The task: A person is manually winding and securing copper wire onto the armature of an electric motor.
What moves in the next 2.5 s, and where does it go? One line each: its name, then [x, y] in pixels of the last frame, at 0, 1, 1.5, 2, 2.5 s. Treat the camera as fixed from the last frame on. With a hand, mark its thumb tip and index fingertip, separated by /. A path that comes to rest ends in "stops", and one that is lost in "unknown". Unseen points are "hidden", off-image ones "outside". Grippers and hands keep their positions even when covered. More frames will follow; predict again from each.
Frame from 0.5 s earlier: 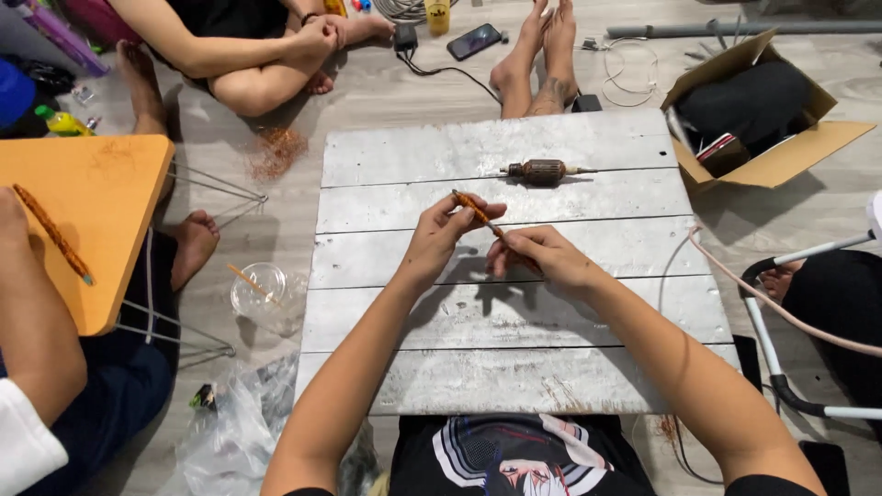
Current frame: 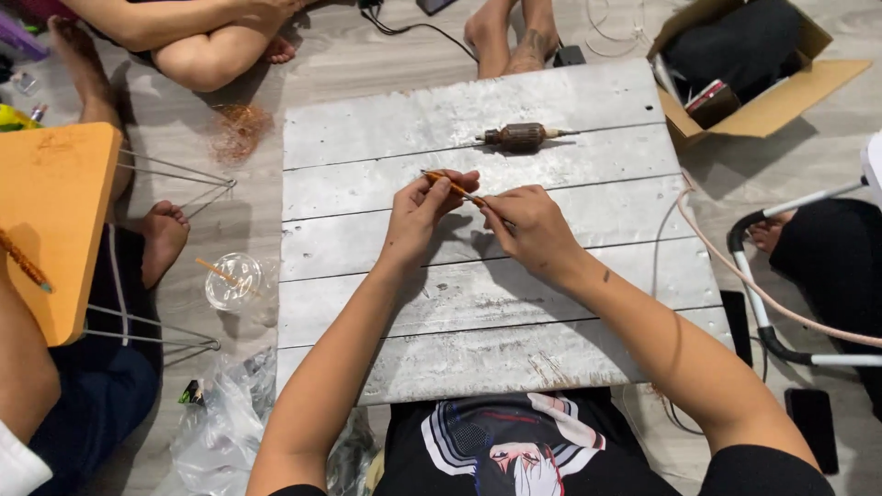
thin rod wound with copper wire: [477, 201] [481, 197] [480, 201] [489, 235] [489, 257]
left hand: [444, 177]/[462, 179] [442, 183]/[458, 178] [446, 187]/[461, 179] [470, 207]/[482, 199] [485, 221]/[492, 215]
right hand: [480, 211]/[473, 201] [500, 204]/[483, 222] [497, 213]/[483, 213] [488, 204]/[481, 193] [488, 216]/[483, 205]

